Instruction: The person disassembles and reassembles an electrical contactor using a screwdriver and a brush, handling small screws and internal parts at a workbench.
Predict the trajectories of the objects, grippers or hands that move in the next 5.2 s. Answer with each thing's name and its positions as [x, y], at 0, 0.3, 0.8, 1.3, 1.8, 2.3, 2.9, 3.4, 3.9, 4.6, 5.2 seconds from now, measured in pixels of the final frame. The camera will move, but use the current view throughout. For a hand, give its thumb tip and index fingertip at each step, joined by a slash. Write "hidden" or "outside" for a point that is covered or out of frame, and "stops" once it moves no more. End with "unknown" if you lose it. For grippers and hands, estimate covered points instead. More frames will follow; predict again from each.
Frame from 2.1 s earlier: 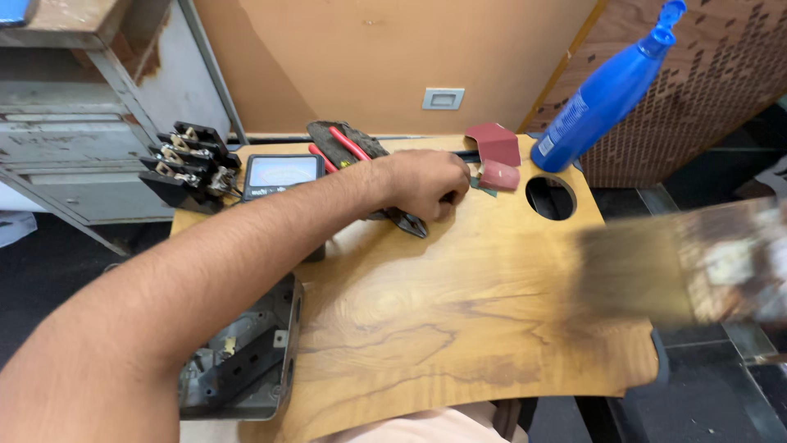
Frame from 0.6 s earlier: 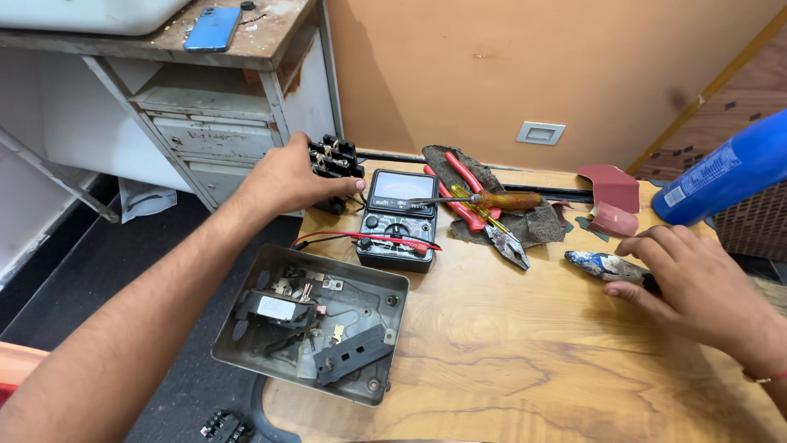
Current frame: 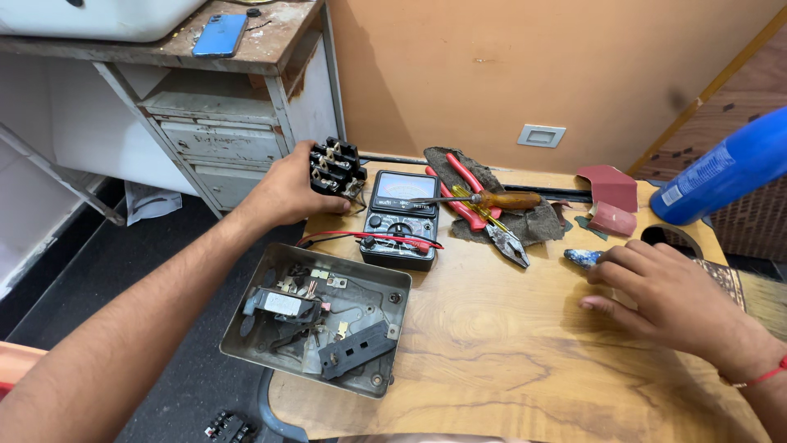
black electrical contactor: [336, 169] [320, 154] [519, 243] [540, 296] [549, 294] [527, 301] [534, 303] [540, 304] [576, 306] [583, 318] [565, 331]
large amber-handled screwdriver: [480, 199] [480, 199] [480, 199] [479, 201] [615, 157] [670, 234] [645, 249] [647, 254] [610, 268] [607, 262] [614, 268]
left hand: [346, 209]/[315, 148] [332, 189]/[301, 146] [494, 303]/[500, 206] [506, 342]/[527, 254] [506, 337]/[504, 264] [491, 336]/[486, 286] [503, 340]/[486, 294] [506, 341]/[493, 289] [592, 318]/[572, 287] [594, 305]/[582, 287] [591, 307]/[584, 287]
right hand: [583, 307]/[597, 281] [583, 308]/[600, 289] [617, 277]/[643, 264] [524, 218]/[504, 187] [685, 148]/[691, 133] outside/[727, 189] outside/[676, 228] outside/[670, 243] [669, 198]/[643, 231] [659, 243]/[660, 190] [652, 259]/[651, 215]

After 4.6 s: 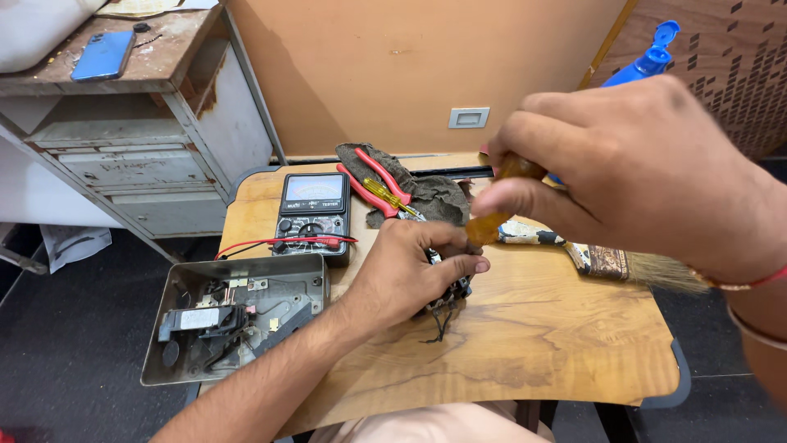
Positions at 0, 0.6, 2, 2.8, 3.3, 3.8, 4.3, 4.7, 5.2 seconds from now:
black electrical contactor: [449, 281] [437, 293] [440, 297] [453, 276] stops
large amber-handled screwdriver: [486, 226] [480, 237] [487, 243] [480, 246] [477, 252] [472, 250] [476, 241] [483, 240] [459, 256]
left hand: [481, 267]/[474, 253] [478, 270]/[476, 253] [481, 277]/[478, 258] [460, 307]/[451, 263] [460, 303]/[447, 281] stops
right hand: [505, 202]/[506, 154] [492, 217]/[493, 178] [491, 209]/[505, 160] [508, 196]/[504, 185] [534, 232]/[520, 211] [510, 212]/[489, 167] [504, 231]/[500, 165] [504, 212]/[506, 164] [500, 233]/[483, 177]

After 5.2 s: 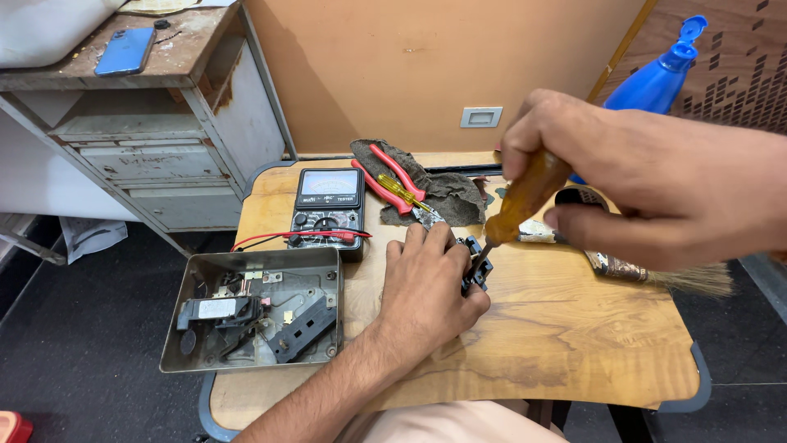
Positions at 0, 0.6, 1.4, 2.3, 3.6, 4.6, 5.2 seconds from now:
black electrical contactor: [469, 265] [468, 266] [468, 264] [468, 262] [460, 268] [437, 264] [426, 260]
large amber-handled screwdriver: [503, 225] [508, 227] [510, 226] [503, 223] [600, 206] [495, 224] [477, 224]
left hand: [475, 298]/[459, 272] [473, 296]/[457, 276] [474, 296]/[458, 276] [474, 295]/[458, 277] [467, 313]/[438, 236] [452, 297]/[407, 249] [450, 287]/[395, 258]
right hand: [525, 219]/[508, 165] [523, 199]/[512, 165] [554, 206]/[512, 178] [520, 211]/[510, 161] [699, 124]/[661, 103] [560, 159]/[532, 137] [542, 170]/[521, 146]

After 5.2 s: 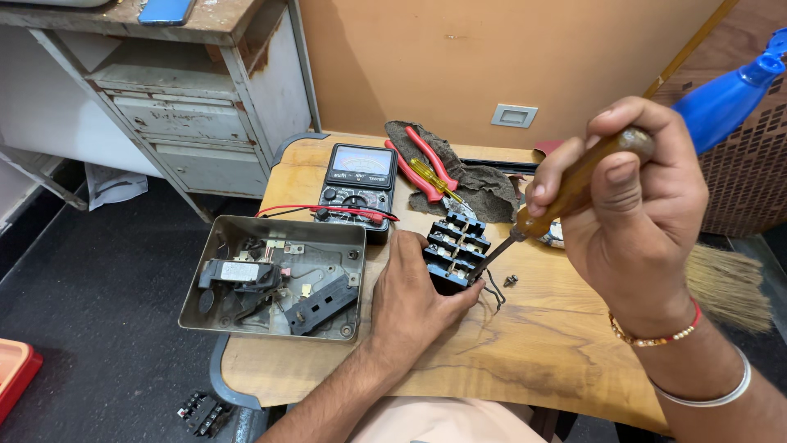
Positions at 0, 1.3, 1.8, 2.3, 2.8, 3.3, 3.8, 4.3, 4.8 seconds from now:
black electrical contactor: [455, 252] [469, 253] [478, 260] [481, 249] [479, 263] stops
large amber-handled screwdriver: [535, 219] [510, 239] [525, 227] [524, 224] [516, 218] [517, 216] [527, 220] [525, 205] [527, 217]
left hand: [476, 283]/[424, 246] [485, 286]/[446, 215] [501, 273]/[490, 230] [516, 264]/[495, 252] [519, 258]/[500, 242] [514, 257]/[507, 246] [509, 259]/[509, 242] [500, 255]/[502, 240] [505, 265]/[502, 247]
right hand: [625, 167]/[597, 140] [570, 109]/[571, 182] [568, 175]/[540, 146] [567, 205]/[545, 135] [553, 192]/[563, 137] [532, 200]/[520, 173] [554, 200]/[507, 157] [548, 186]/[530, 114] [530, 191]/[541, 116]

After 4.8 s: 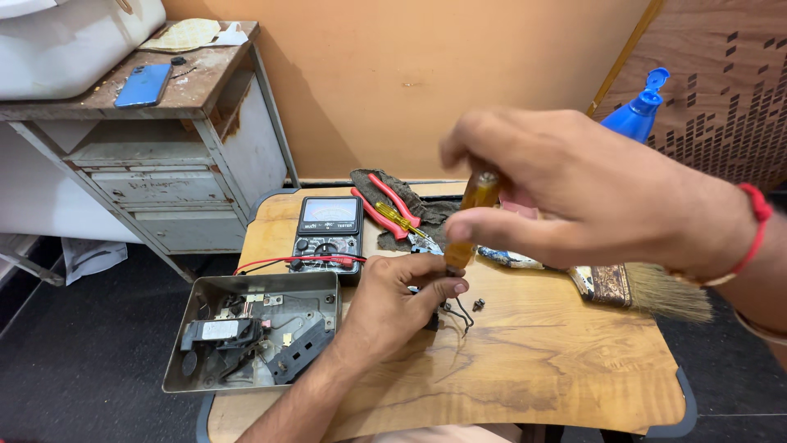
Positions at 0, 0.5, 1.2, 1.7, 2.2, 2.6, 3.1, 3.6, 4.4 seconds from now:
large amber-handled screwdriver: [461, 246] [467, 242] [453, 248] [463, 253] [461, 259] [470, 254] [589, 200] [566, 205] [536, 272]
left hand: [462, 286]/[459, 270] [464, 280]/[461, 271] [464, 286]/[462, 269] [469, 293]/[450, 278] [447, 322]/[427, 309] [451, 314]/[431, 305] [496, 318]/[488, 305] [486, 306]/[446, 254] [446, 311]/[425, 249]
right hand: [458, 226]/[462, 163] [477, 223]/[478, 174] [472, 249]/[433, 182] [451, 247]/[454, 186] [468, 267]/[446, 215] [475, 256]/[458, 223] [602, 139]/[587, 83] [589, 175]/[584, 136] [596, 265]/[615, 237]

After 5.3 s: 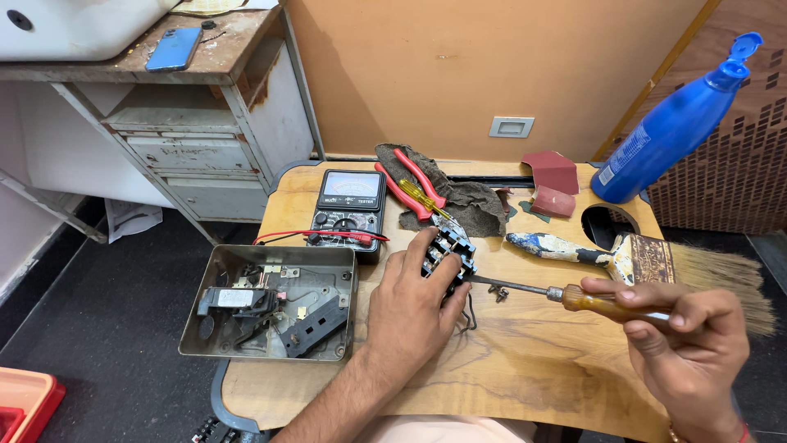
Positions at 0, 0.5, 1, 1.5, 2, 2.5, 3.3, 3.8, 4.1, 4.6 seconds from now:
large amber-handled screwdriver: [573, 297] [571, 317] [556, 304] [552, 311] [551, 308] [553, 298] [552, 270] [548, 268] [540, 283] [536, 257]
left hand: [465, 291]/[459, 261] [463, 288]/[457, 258] [462, 284]/[447, 255] [459, 281]/[446, 256] [460, 280]/[446, 251] [462, 280]/[446, 262] stops
right hand: [638, 325]/[675, 323] [630, 348]/[670, 358] [575, 326]/[587, 301] [559, 332]/[526, 293] [549, 326]/[523, 290] [591, 340]/[541, 289] [608, 294]/[530, 255] [585, 290]/[523, 258] [570, 305]/[511, 275] [590, 262]/[508, 255]

